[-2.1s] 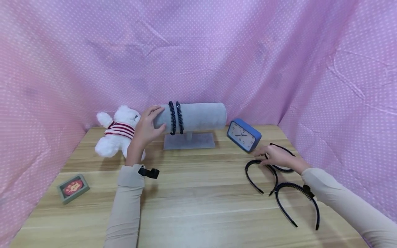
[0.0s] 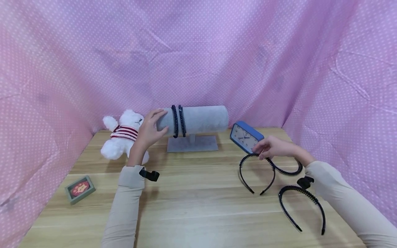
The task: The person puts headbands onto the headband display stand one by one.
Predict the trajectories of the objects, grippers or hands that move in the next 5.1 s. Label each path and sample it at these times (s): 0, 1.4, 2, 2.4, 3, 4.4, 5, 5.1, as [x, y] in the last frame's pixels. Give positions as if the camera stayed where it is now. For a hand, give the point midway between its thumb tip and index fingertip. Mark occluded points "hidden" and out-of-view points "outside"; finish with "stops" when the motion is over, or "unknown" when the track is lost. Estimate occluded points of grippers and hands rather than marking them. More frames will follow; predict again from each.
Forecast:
black toothed headband: [255, 155] [246, 126] [242, 119] [239, 117] [233, 114] [226, 115] stops
right hand: [256, 156] [249, 128] [242, 118] [237, 114] [230, 108] [223, 112] stops

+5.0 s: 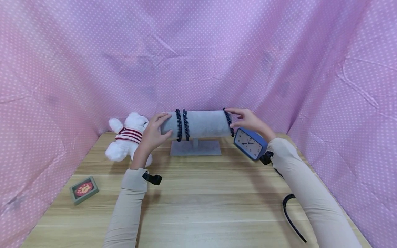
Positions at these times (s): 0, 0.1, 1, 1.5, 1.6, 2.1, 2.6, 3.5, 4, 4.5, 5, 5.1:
black toothed headband: [230, 120] [229, 120] [223, 122] [217, 122] [217, 122] [219, 122] [217, 122] [203, 122] [198, 122] [196, 123] stops
right hand: [227, 117] [227, 117] [222, 118] [215, 119] [215, 119] [217, 119] [214, 120] [199, 120] [195, 120] [192, 119] stops

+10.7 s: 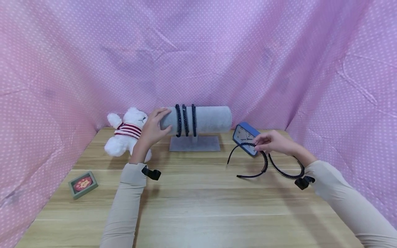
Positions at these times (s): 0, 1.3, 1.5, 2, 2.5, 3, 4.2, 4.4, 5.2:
black toothed headband: [257, 147] [252, 123] [250, 119] [243, 117] [238, 117] [234, 117] [229, 118] [229, 118] [223, 119]
right hand: [254, 147] [249, 119] [247, 115] [240, 111] [233, 110] [228, 109] [228, 117] [228, 118] [221, 117]

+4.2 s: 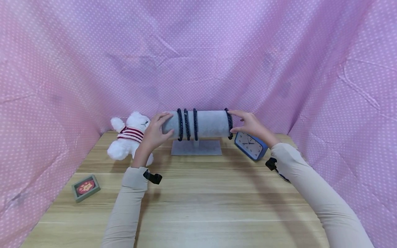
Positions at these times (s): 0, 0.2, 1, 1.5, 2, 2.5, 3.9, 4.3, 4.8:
black toothed headband: [230, 122] [230, 122] [224, 122] [219, 123] [214, 123] [208, 122] [202, 123] stops
right hand: [229, 121] [229, 121] [222, 121] [217, 121] [212, 121] [206, 121] [199, 122] [204, 123] [229, 127]

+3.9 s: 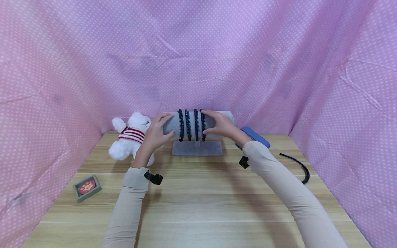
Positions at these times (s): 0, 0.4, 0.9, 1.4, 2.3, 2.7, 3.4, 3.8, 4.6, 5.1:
black toothed headband: [307, 174] [307, 174] [307, 174] [307, 174] [307, 174] [303, 181] [300, 181] [303, 177] [302, 164] [309, 161]
right hand: [200, 122] [205, 123] [230, 127] [261, 138] [282, 172] [283, 179] [281, 180] [284, 175] [292, 154] [297, 146]

